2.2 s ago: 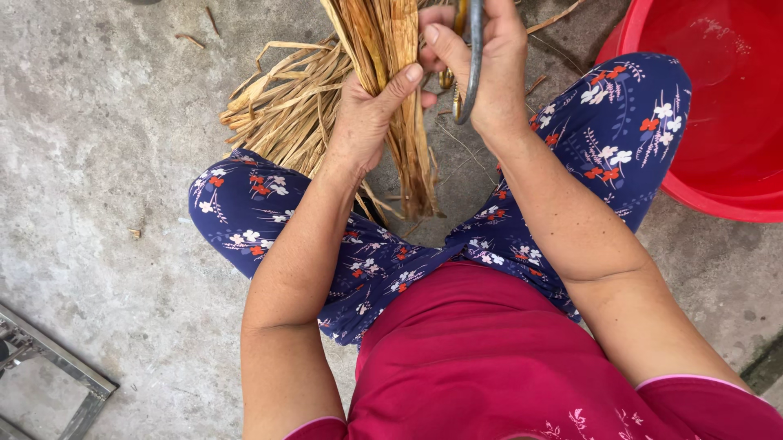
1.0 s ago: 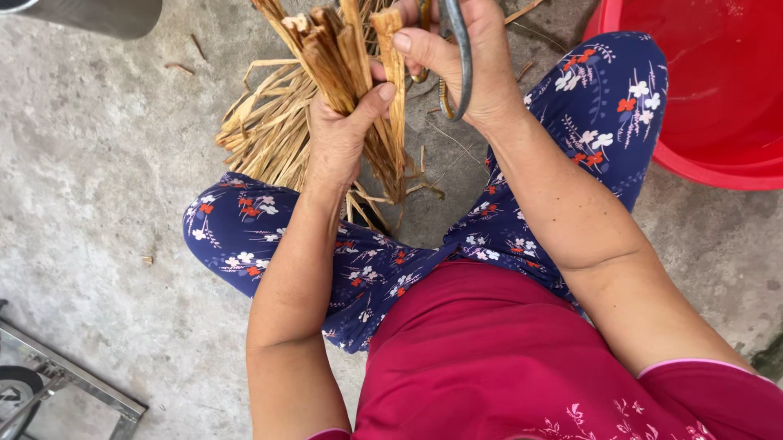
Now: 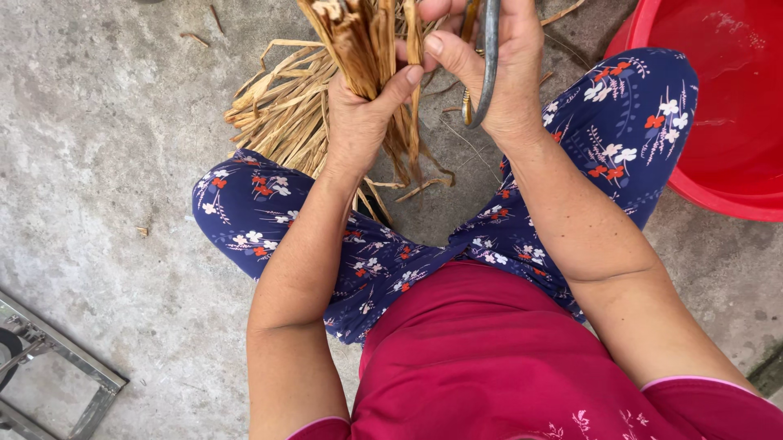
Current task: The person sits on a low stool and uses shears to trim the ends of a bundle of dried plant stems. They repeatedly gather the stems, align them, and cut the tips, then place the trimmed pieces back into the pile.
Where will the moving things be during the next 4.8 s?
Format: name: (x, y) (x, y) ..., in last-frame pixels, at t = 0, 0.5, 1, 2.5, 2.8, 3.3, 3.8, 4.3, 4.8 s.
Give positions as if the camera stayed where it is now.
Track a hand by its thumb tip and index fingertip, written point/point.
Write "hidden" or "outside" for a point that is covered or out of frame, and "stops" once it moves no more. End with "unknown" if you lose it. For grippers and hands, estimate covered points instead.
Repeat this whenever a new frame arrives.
bundle of dried plant stems: (379, 79) (356, 76) (359, 77) (402, 92) (422, 75) (434, 57) (400, 60) (374, 69) (375, 68)
metal shears with gray handle: (485, 43) (435, 59) (420, 67) (505, 31) (485, 17) outside outside (437, 44) (435, 47)
left hand: (417, 74)/(413, 57) (376, 55)/(379, 42) (371, 50)/(371, 36) (421, 79)/(437, 85) (449, 70)/(457, 54) (462, 33)/(466, 15) (429, 43)/(427, 24) (396, 42)/(393, 27) (399, 43)/(396, 28)
right hand: (429, 36)/(450, 1) (398, 93)/(429, 18) (386, 109)/(411, 50) (466, 1)/outside (441, 25)/outside outside (461, 7)/outside (402, 87)/(427, 18) (401, 86)/(422, 39)

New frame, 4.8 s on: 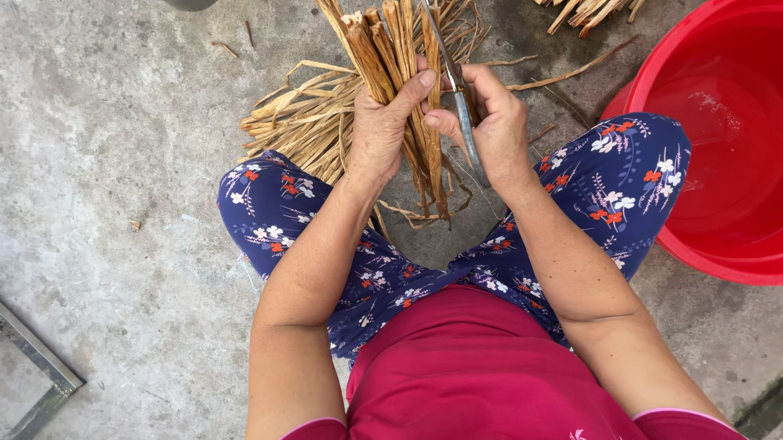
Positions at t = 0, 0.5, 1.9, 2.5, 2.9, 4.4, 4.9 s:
bundle of dried plant stems: (401, 98) (425, 112) (420, 107) (430, 107) (403, 98) (460, 96) (443, 119)
metal shears with gray handle: (458, 88) (513, 73) (525, 73) (526, 68) (473, 89) (553, 59) (544, 85)
left hand: (427, 79)/(425, 67) (450, 95)/(459, 88) (455, 101)/(449, 88) (460, 106)/(461, 95) (425, 81)/(425, 66) (486, 88)/(493, 64) (469, 109)/(473, 92)
right hand: (423, 117)/(447, 79) (466, 76)/(496, 43) (484, 71)/(504, 37) (477, 69)/(508, 37) (432, 112)/(466, 57) (504, 60)/(537, 28) (494, 66)/(530, 46)

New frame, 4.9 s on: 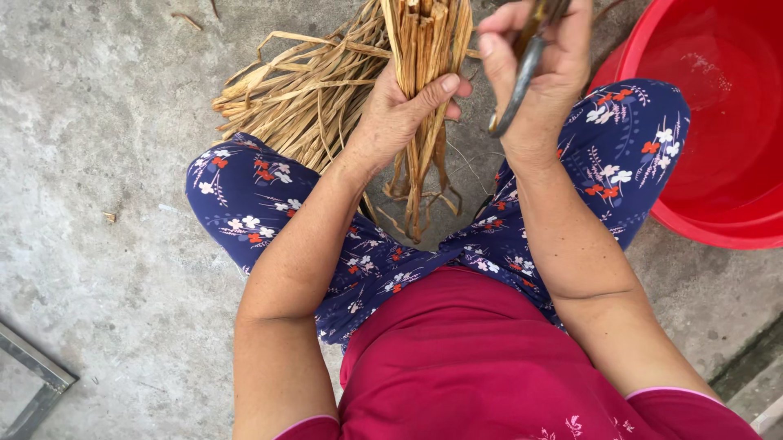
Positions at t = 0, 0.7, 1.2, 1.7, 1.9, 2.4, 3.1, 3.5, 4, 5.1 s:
bundle of dried plant stems: (425, 92) (434, 102) (431, 103) (415, 89) (416, 89) (390, 74) (399, 74) (413, 86) stops
metal shears with gray handle: (531, 51) (518, 53) (512, 51) (530, 58) (520, 56) (454, 65) (443, 70) (494, 56) (516, 66) (505, 60)
left hand: (451, 80)/(456, 61) (447, 87)/(469, 75) (448, 85)/(467, 68) (444, 83)/(450, 68) (445, 84)/(452, 72) (404, 44)/(411, 38) (409, 43)/(421, 45) (437, 62)/(446, 55) (448, 80)/(455, 65) (441, 78)/(449, 64)
right hand: (477, 31)/(516, 6) (468, 45)/(496, 11) (471, 35)/(497, 16) (482, 40)/(504, 15) (474, 41)/(499, 16) (410, 94)/(448, 36) (406, 90)/(431, 53) (449, 46)/(476, 17) (468, 44)/(503, 19) (464, 50)/(483, 26)

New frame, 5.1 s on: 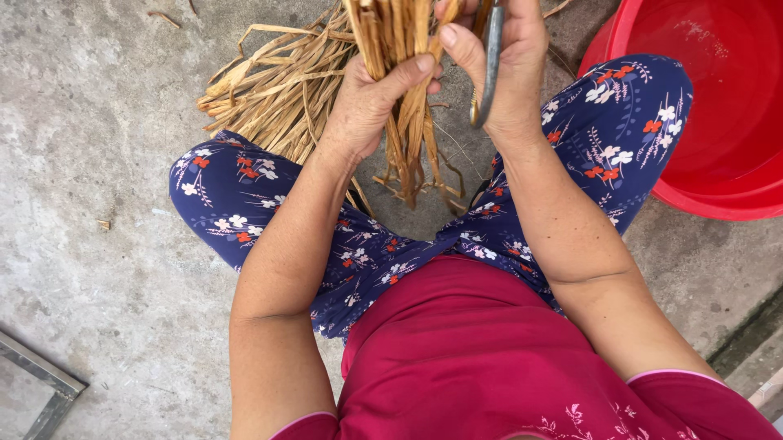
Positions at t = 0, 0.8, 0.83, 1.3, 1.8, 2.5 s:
bundle of dried plant stems: (404, 71) (399, 69) (397, 70) (400, 70) (381, 66) (404, 52)
metal shears with gray handle: (491, 39) (512, 39) (511, 40) (499, 43) (439, 57) (454, 48)
left hand: (425, 62)/(433, 47) (429, 64)/(431, 45) (428, 61)/(428, 43) (427, 60)/(431, 44) (394, 36)/(400, 23) (418, 30)/(423, 13)
right hand: (447, 31)/(465, 3) (466, 16)/outside (465, 16)/outside (453, 32)/(472, 8) (396, 89)/(429, 21) (415, 58)/(432, 40)

